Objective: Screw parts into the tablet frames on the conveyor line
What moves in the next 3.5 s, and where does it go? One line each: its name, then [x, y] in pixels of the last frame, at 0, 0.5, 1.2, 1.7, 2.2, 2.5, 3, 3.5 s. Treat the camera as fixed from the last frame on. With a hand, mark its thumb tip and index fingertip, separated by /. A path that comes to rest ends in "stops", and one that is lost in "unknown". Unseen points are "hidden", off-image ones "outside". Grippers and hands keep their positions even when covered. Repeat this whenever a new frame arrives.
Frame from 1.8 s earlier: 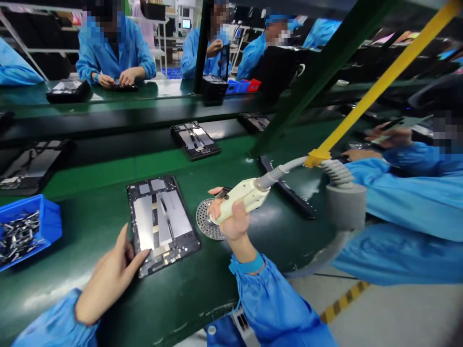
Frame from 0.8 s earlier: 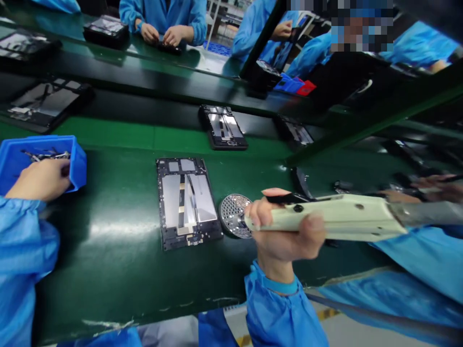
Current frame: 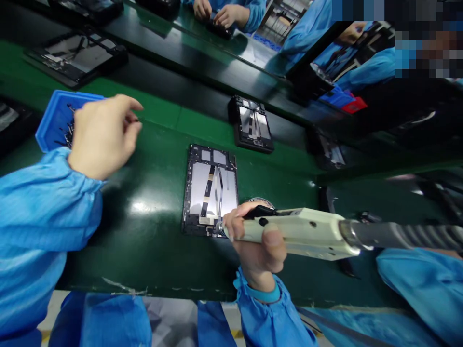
cream electric screwdriver: [293, 232] [383, 272] [344, 218] [346, 217] [354, 221] [391, 199] [258, 105] [228, 107]
small thin black part: hidden [219, 204] [211, 165] [201, 155] [199, 146] stops
left hand: [141, 129]/[143, 112] [218, 204]/[221, 202] [210, 165]/[203, 162] [203, 153]/[196, 152] [196, 145]/[193, 145] [193, 141]/[193, 144] [193, 146]/[195, 148] [190, 146]/[195, 149]
right hand: [269, 228]/[242, 218] [358, 256]/[280, 218] [332, 202]/[297, 195] [331, 204]/[297, 195] [339, 212]/[301, 196] [381, 197]/[315, 172] [244, 88]/[222, 103] [212, 92]/[203, 109]

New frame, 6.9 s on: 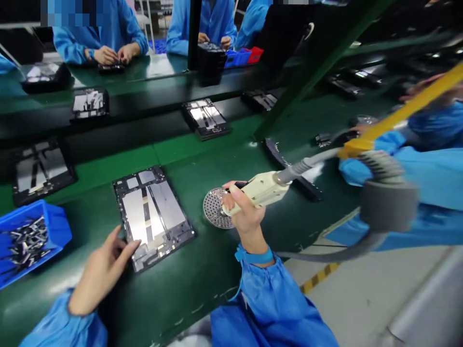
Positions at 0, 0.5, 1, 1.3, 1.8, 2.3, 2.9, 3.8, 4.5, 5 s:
cream electric screwdriver: [257, 192] [254, 193] [257, 196] [199, 237] [162, 244] [201, 243] [258, 189] [263, 191] [119, 153] [106, 157]
small thin black part: hidden hidden hidden [55, 225] hidden hidden [154, 198] [121, 186] [131, 185] [132, 185]
right hand: [229, 187]/[227, 189] [230, 187]/[227, 191] [233, 190]/[228, 192] [177, 233]/[171, 229] [144, 245]/[147, 242] [175, 235]/[171, 223] [236, 182]/[230, 186] [238, 180]/[229, 182] [92, 158]/[108, 169] [83, 162]/[97, 171]

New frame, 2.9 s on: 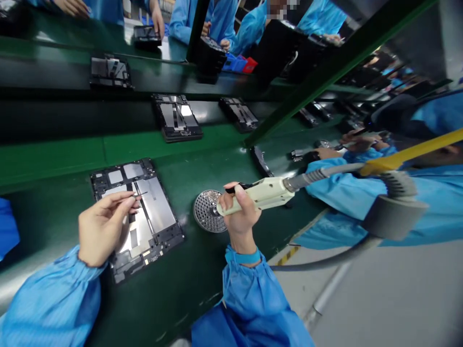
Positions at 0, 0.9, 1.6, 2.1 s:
cream electric screwdriver: [257, 196] [269, 200] [106, 134] [82, 137]
small thin black part: [140, 195] [96, 176] [109, 176] [109, 176]
left hand: [136, 198]/[132, 193] [89, 175]/[88, 178] [102, 177]/[105, 178] [104, 178]/[109, 178]
right hand: [236, 186]/[227, 189] [244, 186]/[230, 186] [63, 135]/[85, 153] [44, 138]/[66, 153]

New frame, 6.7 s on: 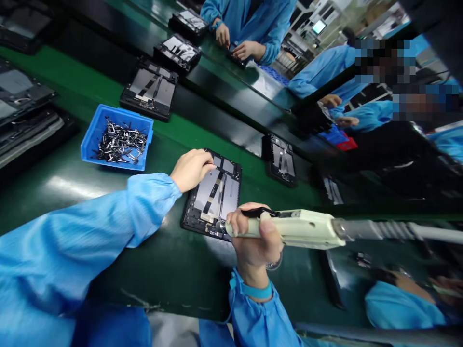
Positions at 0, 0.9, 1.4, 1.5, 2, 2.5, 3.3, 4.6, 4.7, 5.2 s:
cream electric screwdriver: [289, 227] [332, 297] [367, 272] [371, 270] [350, 257] [388, 272] [266, 136] [312, 160] [348, 167] [394, 245]
open black tablet frame: [213, 195] [213, 195] [213, 195] [213, 195] [213, 195] [213, 195] [213, 195] [213, 195] [218, 190] [181, 104]
left hand: [213, 164]/[210, 167] [213, 170]/[213, 173] [219, 164]/[212, 165] [221, 162]/[213, 162] [221, 155]/[220, 152] [215, 157]/[207, 156] [208, 163]/[205, 166] [200, 208]/[186, 198] [199, 205]/[188, 199] [191, 83]/[181, 79]
right hand: [263, 213]/[244, 210] [288, 271]/[256, 246] unknown

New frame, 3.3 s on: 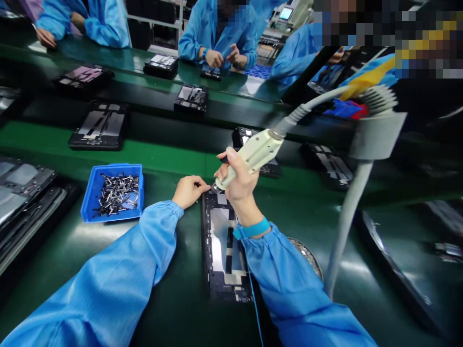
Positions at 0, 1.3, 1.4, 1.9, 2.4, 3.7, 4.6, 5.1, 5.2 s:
cream electric screwdriver: [250, 158] [304, 177] [344, 182] [459, 262] [425, 283] [398, 267] [312, 283] [337, 308] outside
open black tablet frame: [227, 245] [227, 245] [230, 217] [172, 137] [150, 131] stops
open black tablet frame: hidden hidden hidden [331, 147] [281, 146] [228, 228] stops
left hand: [208, 187]/[206, 190] [213, 236]/[197, 227] [211, 234]/[198, 229] [172, 121]/[163, 120] [227, 146]/[216, 145] [132, 193]/[121, 196] [154, 194]/[149, 198] [244, 247]/[246, 241] [243, 250]/[242, 248]
right hand: [226, 147]/[221, 159] [292, 156]/[270, 159] [328, 154]/[293, 156] [421, 238]/[370, 223] [394, 254]/[364, 259] [366, 247]/[342, 248] [278, 269]/[256, 260] [293, 294]/[266, 279] [367, 338]/[307, 291]

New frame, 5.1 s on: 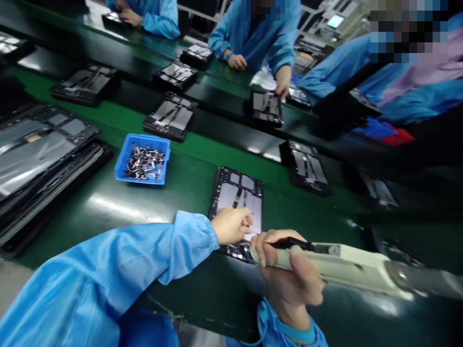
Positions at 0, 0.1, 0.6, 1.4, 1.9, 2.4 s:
cream electric screwdriver: [333, 265] [431, 316] [432, 298] [406, 278] [435, 225] [272, 136]
small thin black part: [250, 227] [249, 232] [254, 222] [242, 188] [224, 167] [223, 167]
left hand: [246, 231]/[249, 226] [244, 233]/[245, 231] [260, 221]/[245, 217] [245, 187]/[233, 185] [222, 164]/[219, 165] [220, 164]/[220, 167]
right hand: [295, 253]/[271, 243] [355, 282]/[308, 250] [401, 269]/[361, 257] [371, 252]/[344, 247] [382, 205]/[341, 198] [253, 123]/[244, 135]

